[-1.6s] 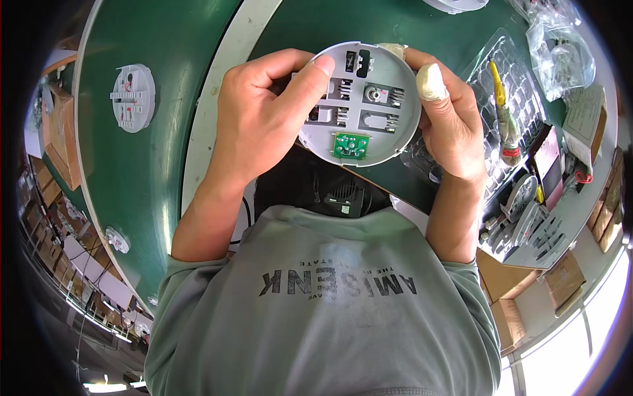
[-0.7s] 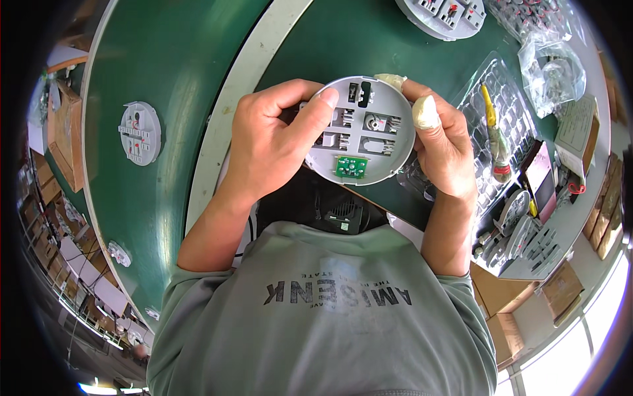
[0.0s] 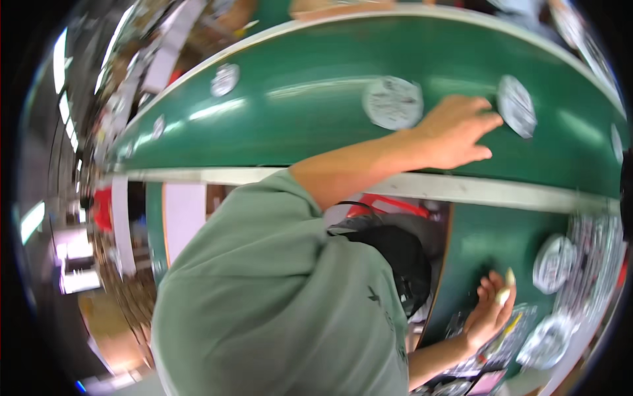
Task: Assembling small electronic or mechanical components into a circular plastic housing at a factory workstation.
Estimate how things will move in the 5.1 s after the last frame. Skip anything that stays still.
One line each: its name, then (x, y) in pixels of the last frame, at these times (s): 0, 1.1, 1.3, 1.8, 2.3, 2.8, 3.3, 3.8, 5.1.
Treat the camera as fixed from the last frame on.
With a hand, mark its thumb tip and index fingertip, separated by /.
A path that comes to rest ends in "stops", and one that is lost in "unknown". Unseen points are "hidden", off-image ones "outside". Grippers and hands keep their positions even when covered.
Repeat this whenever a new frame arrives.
round gray plastic housing: (393, 103) (478, 253) (484, 261) (490, 253) (494, 257) (486, 261) (488, 264) (491, 263) (497, 265)
left hand: (486, 141)/(494, 115) (482, 234)/(491, 221) (470, 265)/(503, 241) (467, 270)/(503, 236) (460, 265)/(511, 234) (455, 269)/(503, 233) (459, 277)/(504, 240) (460, 275)/(506, 240) (440, 281)/(438, 273)
right hand: (504, 292)/(508, 272) (525, 355)/(529, 348) (554, 333)/(555, 330) (553, 333)/(553, 335) (482, 274)/(492, 271) (553, 299)/(565, 293) (613, 235)/(619, 233) unknown

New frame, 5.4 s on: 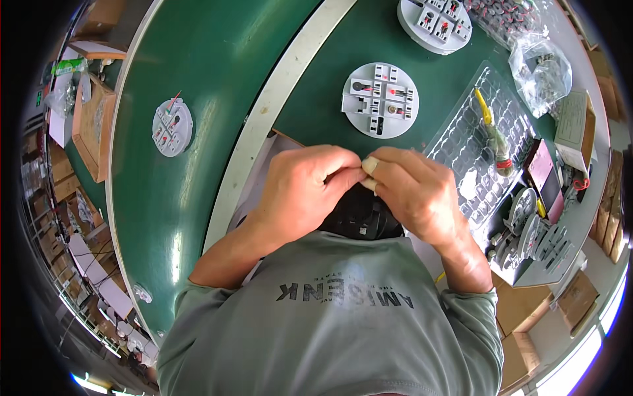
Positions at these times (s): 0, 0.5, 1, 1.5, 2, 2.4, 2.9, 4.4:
glue bottle with red band and yellow tip: (496, 142) (496, 142) (496, 142) (498, 137) (417, 140) (488, 129) (451, 113) (489, 111)
small motor with red and black wires: (365, 174) (355, 110) (355, 109) (364, 103) (364, 103) (364, 103) (364, 103) (363, 91)
left hand: (359, 174)/(355, 158) (358, 133)/(360, 69) (360, 134)/(359, 73) (361, 134)/(359, 66) (368, 144)/(366, 72) (370, 142)/(367, 70) (366, 125)/(365, 61) (354, 139)/(366, 85)
right hand: (375, 184)/(371, 163) (369, 118)/(365, 101) (376, 125)/(371, 109) (493, 148)/(505, 124) (380, 148)/(405, 113) (456, 125)/(498, 105) (428, 106)/(453, 85) (379, 129)/(405, 60)

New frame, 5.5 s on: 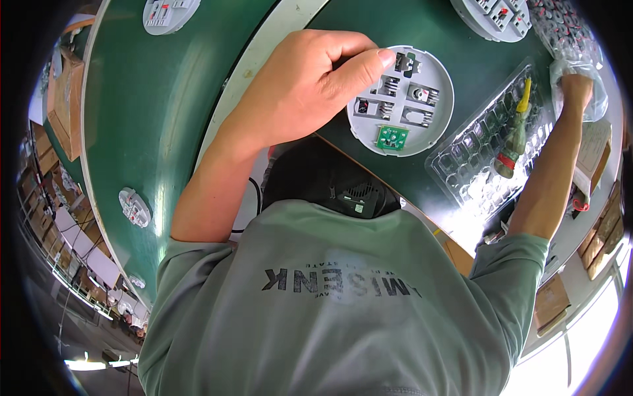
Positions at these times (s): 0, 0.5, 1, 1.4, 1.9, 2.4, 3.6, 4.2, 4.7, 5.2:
round gray plastic housing: (400, 101) (403, 92) (396, 83) (397, 80) (413, 73) (363, 7) (135, 123) stops
round gray plastic housing: (170, 12) (170, 12) (170, 12) (170, 12) (170, 12) (170, 12) (379, 99) (388, 124) (388, 124) (382, 120)
left hand: (388, 59)/(369, 76) (392, 45)/(363, 73) (382, 32)/(369, 55) (380, 30)/(366, 53) (400, 24)/(386, 44) (361, 14)/(345, 7) (321, 83)/(318, 63) (396, 253)/(409, 245) (378, 217)/(371, 201) (364, 163)/(355, 95)
right hand: (563, 74)/(568, 75) (574, 67)/(576, 67) (576, 63)/(578, 65) (575, 60)/(577, 63) (581, 60)/(573, 58) (574, 85)/(574, 88) outside (398, 263)/(398, 247) (405, 185)/(414, 177) (395, 156)/(401, 146)

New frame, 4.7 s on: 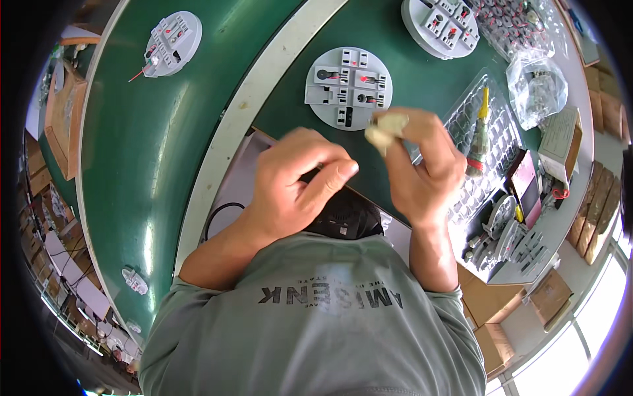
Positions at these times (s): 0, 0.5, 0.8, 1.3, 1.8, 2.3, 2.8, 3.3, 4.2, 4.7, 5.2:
round gray plastic housing: (349, 88) (348, 93) (351, 97) (355, 95) (355, 97) (352, 93) (352, 92) (357, 87) (359, 91) (358, 105) (361, 88)
glue bottle with red band and yellow tip: (479, 139) (479, 139) (479, 139) (479, 139) (479, 139) (479, 139) (479, 139) (479, 139) (465, 130) (464, 125) (427, 108)
small motor with red and black wires: hidden hidden hidden outside hidden (421, 111) (370, 116) (331, 105) stops
left hand: (354, 173)/(346, 160) (339, 141)/(323, 73) (345, 144)/(328, 78) (348, 140)/(331, 77) (352, 139)/(332, 75) (349, 132)/(328, 66) (336, 132)/(323, 53) (343, 131)/(329, 55) (342, 132)/(329, 58) (341, 137)/(332, 69) (343, 127)/(338, 56)
right hand: (374, 143)/(379, 129) (364, 125)/(366, 110) (525, 15)/outside (540, 3)/outside unknown

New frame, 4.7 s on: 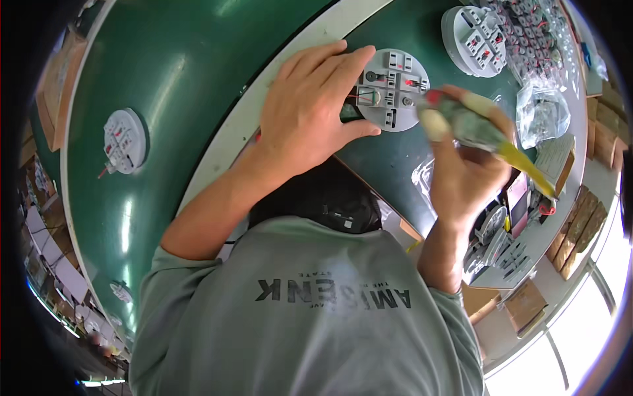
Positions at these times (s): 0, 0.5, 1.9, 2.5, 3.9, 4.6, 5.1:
round gray plastic housing: (392, 90) (402, 75) (404, 68) (444, 94) (401, 63) (410, 52) (413, 50)
glue bottle with red band and yellow tip: (475, 129) (446, 107) (492, 114) stops
small motor with red and black wires: (370, 97) (370, 97) hidden (401, 74) hidden hidden hidden
left hand: (364, 120)/(376, 50) (366, 110)/(382, 39) (394, 85)/(393, 77) (369, 98)/(387, 76) (385, 41)/(378, 47) (386, 34)/(378, 39) (384, 35)/(377, 38)
right hand: (413, 112)/(448, 89) (411, 97)/(441, 75) (376, 111)/(426, 44) (411, 139)/(444, 70) (547, 86)/(548, 86) stops

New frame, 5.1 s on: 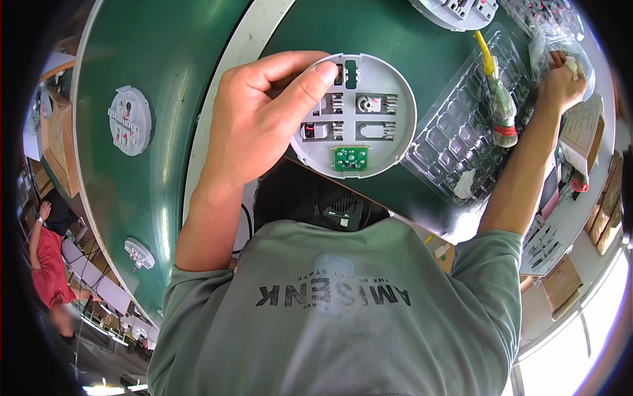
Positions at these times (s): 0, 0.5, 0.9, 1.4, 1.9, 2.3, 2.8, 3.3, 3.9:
round gray plastic housing: (353, 116) (354, 111) (358, 108) (364, 106) (94, 68) (94, 143) stops
round gray plastic housing: (130, 120) (130, 120) (130, 120) (130, 120) (130, 120) (128, 213) (327, 145) (361, 127) (354, 141)
left hand: (332, 70)/(332, 64) (332, 66)/(336, 61) (338, 67)/(340, 62) (346, 68)/(348, 65) (207, 33)/(177, 12) (134, 180)/(131, 167) (270, 96)/(261, 99) (312, 94)/(303, 95) (294, 127)/(300, 111)
right hand: (570, 58)/(566, 57) (569, 61)/(568, 62) (568, 63)/(568, 63) (567, 67)/(570, 70) (560, 63)/(564, 63) (556, 69)/(562, 69) (461, 127)/(472, 119) (375, 141)/(376, 136) (517, 83)/(529, 52)

